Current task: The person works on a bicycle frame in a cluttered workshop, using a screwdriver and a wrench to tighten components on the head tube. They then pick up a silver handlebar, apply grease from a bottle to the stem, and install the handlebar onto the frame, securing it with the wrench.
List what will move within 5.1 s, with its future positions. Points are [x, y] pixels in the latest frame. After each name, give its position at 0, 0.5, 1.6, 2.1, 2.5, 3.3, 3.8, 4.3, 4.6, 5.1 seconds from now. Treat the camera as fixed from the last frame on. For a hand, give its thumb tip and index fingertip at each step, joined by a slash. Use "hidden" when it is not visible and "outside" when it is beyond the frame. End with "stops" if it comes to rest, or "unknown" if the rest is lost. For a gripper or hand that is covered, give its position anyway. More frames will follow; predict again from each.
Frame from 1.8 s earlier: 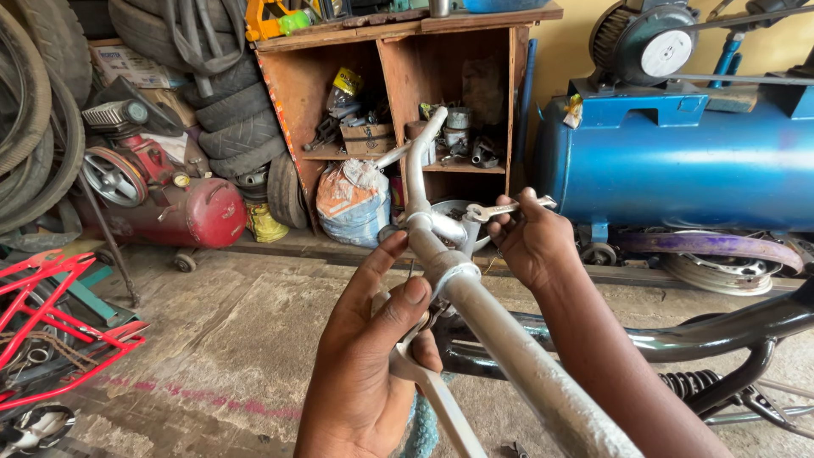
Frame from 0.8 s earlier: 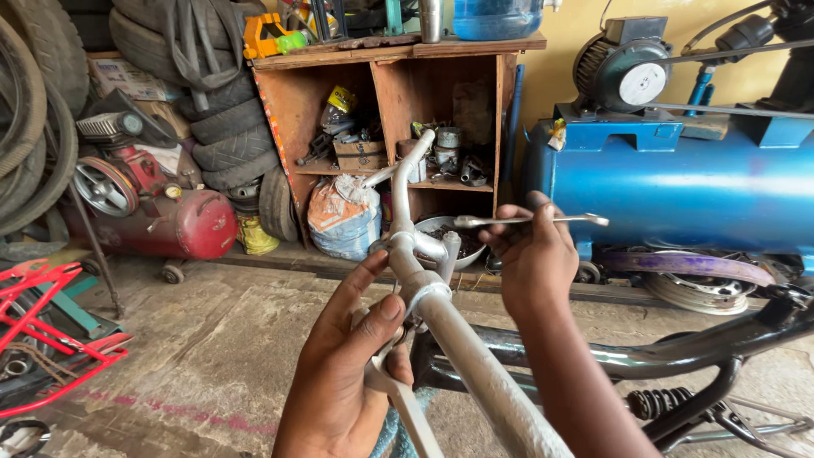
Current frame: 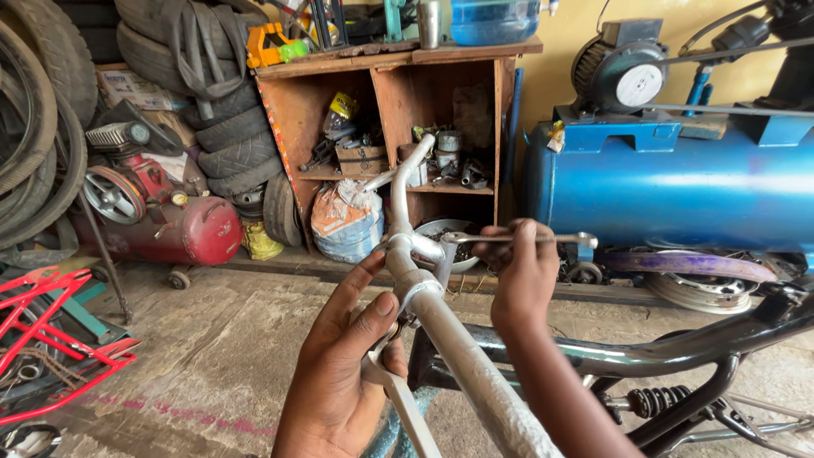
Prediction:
silver combination wrench: [519, 238] [421, 233] [503, 239] [439, 173] [462, 212] [509, 212] [497, 243] [461, 224] [501, 215] [480, 226]
silver bicycle handlebar: [401, 260] [391, 258] [382, 259] [374, 259] [380, 258] [376, 268] [383, 260] [384, 261] [373, 240] [410, 245]
left hand: [386, 299]/[381, 261] [382, 307]/[381, 266] [379, 308]/[378, 269] [381, 317]/[373, 267] [380, 309]/[377, 270] [376, 314]/[374, 273] [378, 309]/[377, 275] [364, 302]/[378, 280] [452, 405]/[420, 291] [515, 397]/[498, 388]
right hand: [527, 222]/[513, 223] [412, 239]/[421, 230] [477, 228]/[494, 227] [430, 150]/[438, 153] [466, 183]/[464, 198] [524, 200]/[529, 192] [525, 228]/[513, 228] [467, 220]/[459, 210] [526, 200]/[515, 193] [502, 205]/[484, 207]

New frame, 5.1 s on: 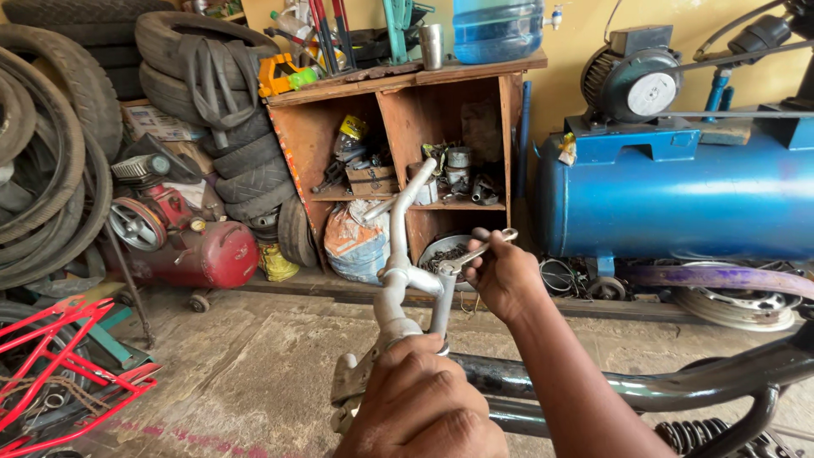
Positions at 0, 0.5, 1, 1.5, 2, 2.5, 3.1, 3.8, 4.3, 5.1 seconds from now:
silver combination wrench: [478, 252] [499, 261] [496, 252] [512, 294] [491, 258] [489, 304] [505, 273] [497, 306] [496, 267] [495, 273]
silver bicycle handlebar: [393, 286] [383, 290] [398, 288] [405, 311] [372, 293] [364, 290] [362, 292] [362, 291] [361, 291] [365, 296]
left hand: [499, 444]/[480, 434] [508, 447]/outside outside outside [399, 270]/[396, 268] [393, 278]/[391, 276] [398, 291]/[394, 283] [394, 285]/[386, 282] [394, 283]/[386, 278] [397, 284]/[392, 278]
right hand: [500, 231]/[482, 234] [544, 255]/[523, 251] [529, 232]/[504, 240] [523, 271]/[493, 277] [524, 239]/[500, 244] [502, 280]/[471, 290] [546, 255]/[516, 262] [518, 294]/[489, 295] [534, 252]/[502, 255] [531, 258]/[503, 264]

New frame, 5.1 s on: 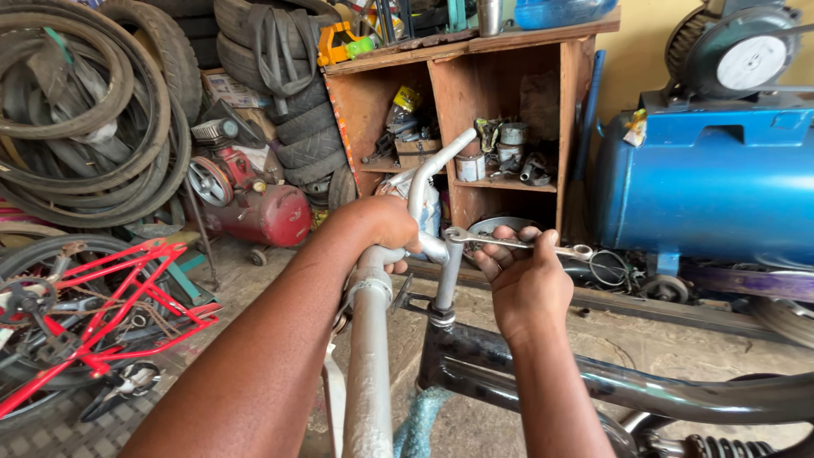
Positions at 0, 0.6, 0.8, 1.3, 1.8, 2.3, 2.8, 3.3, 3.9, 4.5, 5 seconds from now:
silver combination wrench: [516, 244] [515, 271] [507, 274] [517, 242] [528, 283] [520, 242] [516, 270] [521, 237] [518, 250] [525, 244] [513, 232]
right hand: [559, 232]/[526, 236] [533, 257]/[507, 258] [525, 269]/[502, 266] [554, 229]/[521, 234] [540, 238]/[514, 239] [542, 211]/[515, 223] [538, 236]/[509, 246] [549, 208]/[514, 217] [539, 220]/[508, 230] [556, 218]/[518, 225] [547, 206]/[511, 218]

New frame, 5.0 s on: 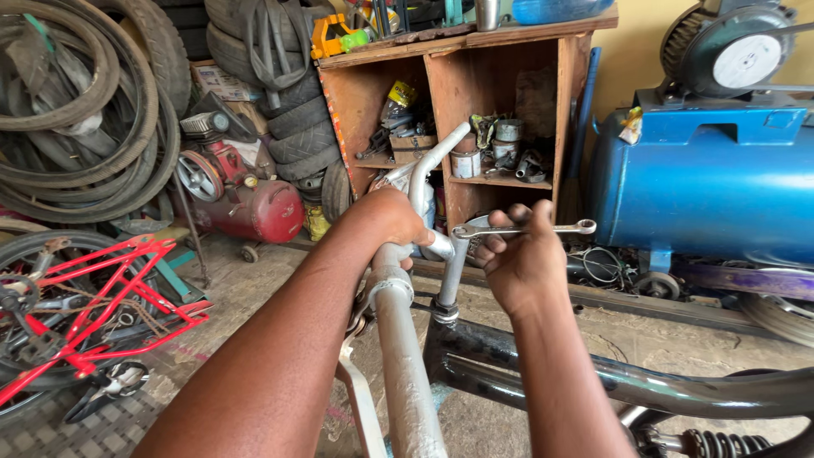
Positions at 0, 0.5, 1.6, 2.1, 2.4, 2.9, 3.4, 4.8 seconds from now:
silver combination wrench: [523, 230] [547, 344] [575, 256] [482, 208] [466, 218] [461, 224] [482, 227] hidden
silver bicycle handlebar: [392, 251] [400, 247] [350, 270] [372, 245] [352, 240] [322, 241] [281, 269] [406, 240]
left hand: [427, 242]/[413, 236] [426, 218]/[406, 208] outside [450, 448]/outside outside outside outside [458, 326]/[459, 333]
right hand: [559, 204]/[521, 216] [586, 282]/[527, 304] [614, 188]/[594, 202] [475, 212]/[489, 193] [461, 212]/[461, 225] [449, 237]/[449, 237] [477, 240]/[488, 239] unknown

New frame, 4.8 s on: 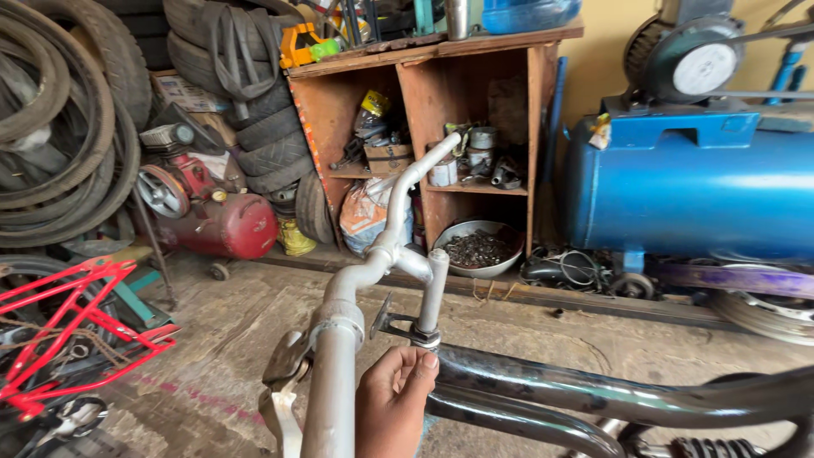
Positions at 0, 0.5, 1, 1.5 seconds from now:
red-handled slip-joint pliers: hidden outside [526, 381] [535, 373]
left hand: [432, 355]/[435, 361] [447, 381]/[439, 386] [492, 381]/[522, 407] [492, 361]/[497, 361]

